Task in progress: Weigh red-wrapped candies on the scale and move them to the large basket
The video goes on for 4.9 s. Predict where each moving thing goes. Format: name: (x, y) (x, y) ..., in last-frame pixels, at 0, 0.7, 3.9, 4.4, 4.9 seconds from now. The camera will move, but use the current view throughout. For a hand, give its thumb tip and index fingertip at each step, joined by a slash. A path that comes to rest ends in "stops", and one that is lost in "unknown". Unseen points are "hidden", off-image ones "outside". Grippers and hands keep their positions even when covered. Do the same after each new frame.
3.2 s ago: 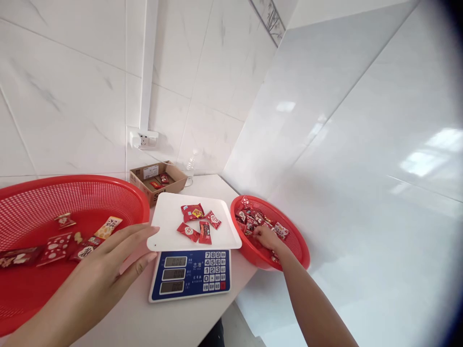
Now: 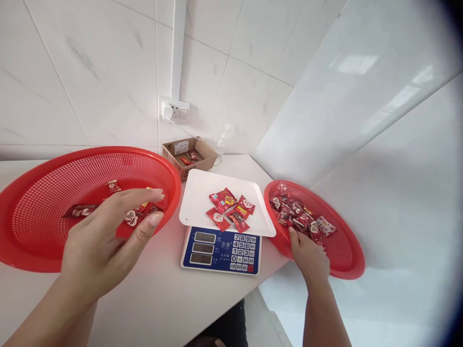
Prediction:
red and yellow snack packet: (223, 200) (234, 200) hidden hidden hidden
left hand: (152, 213)/(157, 195) (228, 209)/(230, 197) unknown
right hand: (292, 229)/(290, 234) (292, 230)/(289, 240) (304, 251)/(299, 251) (313, 241)/(300, 234) (278, 197)/(275, 191)

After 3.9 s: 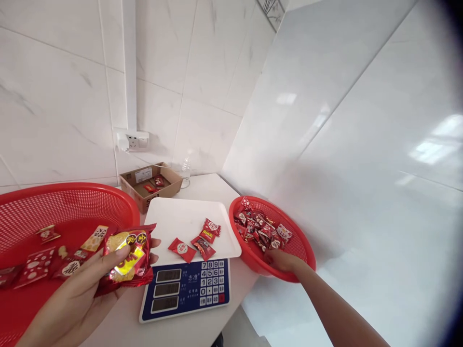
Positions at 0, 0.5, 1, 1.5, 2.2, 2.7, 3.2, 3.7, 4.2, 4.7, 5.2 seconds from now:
red and yellow snack packet: hidden hidden hidden (97, 263) (96, 261) (98, 258) (93, 256) (99, 256) (98, 258) (97, 254) (90, 249)
small orange candy: hidden hidden (233, 226) (186, 234) stops
red candy with white label: (212, 227) (212, 227) (212, 227) hidden hidden (217, 226) (216, 217) (221, 233) (223, 233) (218, 232) (253, 229)
red candy with white dots: hidden hidden (241, 214) (204, 212) (224, 234) (213, 232) stops
right hand: (270, 264)/(267, 265) (275, 252)/(265, 248) (235, 218)/(233, 212) (202, 218)/(197, 213) (220, 237)/(215, 229) (216, 228)/(211, 224) (219, 220)/(213, 211) (224, 238)/(216, 236) (216, 234)/(215, 231) (222, 236)/(209, 227) (249, 229)/(249, 218)

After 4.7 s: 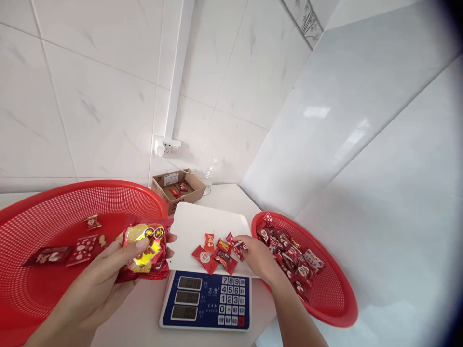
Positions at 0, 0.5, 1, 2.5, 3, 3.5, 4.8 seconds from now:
red candy with white label: (241, 246) (280, 249) hidden hidden hidden hidden hidden
plain red candy packet: hidden hidden hidden hidden hidden (280, 252) (237, 257)
left hand: (150, 237)/(159, 227) (147, 231)/(142, 217) (147, 222)/(150, 219) unknown
right hand: (245, 251)/(232, 239) (276, 248)/(275, 236) (282, 264)/(280, 258) (286, 257)/(286, 252) (314, 240)/(300, 237) (285, 258)/(288, 266) (268, 266)/(264, 255)

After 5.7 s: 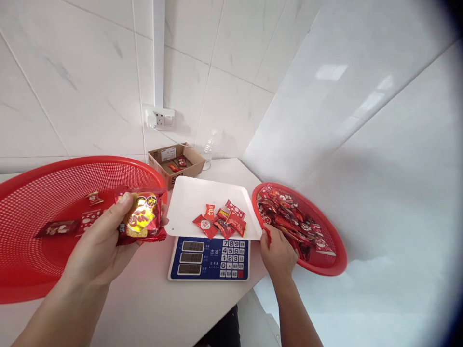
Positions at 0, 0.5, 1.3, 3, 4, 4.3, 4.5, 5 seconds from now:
red and yellow snack packet: (141, 215) (144, 216) (137, 216) (139, 215) (105, 197) (105, 195) (111, 197) (119, 201)
red candy with white dots: (235, 209) (235, 209) (233, 207) (240, 203) (288, 216) (280, 228) (278, 227) hidden
left hand: (135, 192)/(146, 189) (139, 194)/(152, 192) (132, 194)/(142, 193) (130, 196)/(134, 190) (79, 179)/(97, 180) (78, 180)/(97, 178) (85, 181)/(106, 180) (95, 182)/(111, 183)
right hand: (267, 232)/(264, 225) (268, 232)/(264, 225) (233, 211)/(230, 202) (243, 206)/(241, 196) (289, 221)/(292, 212) (276, 227)/(274, 220) (283, 226)/(282, 221) (281, 225)/(280, 223)

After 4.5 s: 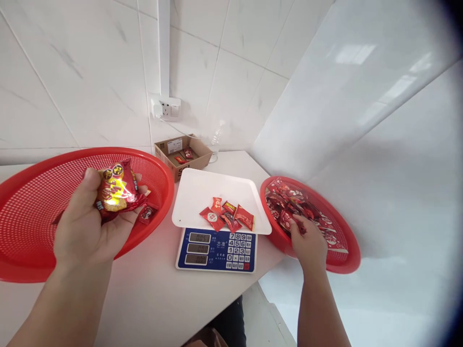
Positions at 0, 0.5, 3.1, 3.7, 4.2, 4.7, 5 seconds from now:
red and yellow snack packet: (118, 187) (126, 191) hidden hidden hidden hidden hidden
large red mesh basket: hidden hidden outside (31, 198) (90, 200) stops
left hand: (92, 171)/(113, 170) (102, 171)/(117, 172) unknown
right hand: (292, 220)/(291, 215) (291, 219)/(289, 217) (284, 225)/(288, 218) unknown

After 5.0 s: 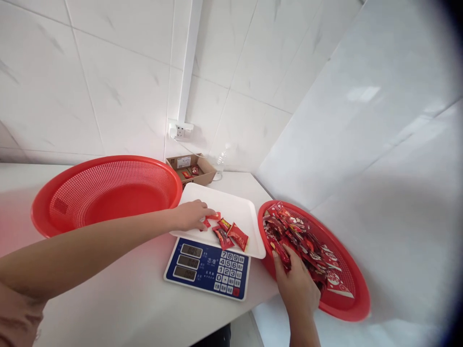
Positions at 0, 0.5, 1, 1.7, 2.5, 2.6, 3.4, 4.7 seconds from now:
red candy with round white logo: (205, 223) (196, 213) hidden hidden (107, 230) (107, 230) (107, 230) hidden
small orange candy: (215, 216) (203, 204) (190, 200) (163, 201) (125, 202) stops
plain red candy packet: (238, 236) (238, 236) (238, 236) (238, 236) (239, 230) (236, 226) hidden hidden
red and yellow snack packet: (280, 252) (281, 251) (281, 252) (278, 251) (277, 252) (278, 252) (284, 251) (214, 213)
left hand: (206, 229)/(215, 215) (205, 209)/(203, 203) (190, 200)/(189, 193) (170, 187)/(171, 178) (237, 237)/(237, 225) (236, 232)/(234, 221) (162, 191)/(160, 178) unknown
right hand: (277, 251)/(285, 245) (278, 250)/(285, 244) (277, 250)/(285, 245) (278, 251)/(284, 245) (279, 252)/(283, 245) (279, 252)/(284, 245) (280, 252)/(289, 248) (288, 261)/(287, 250)

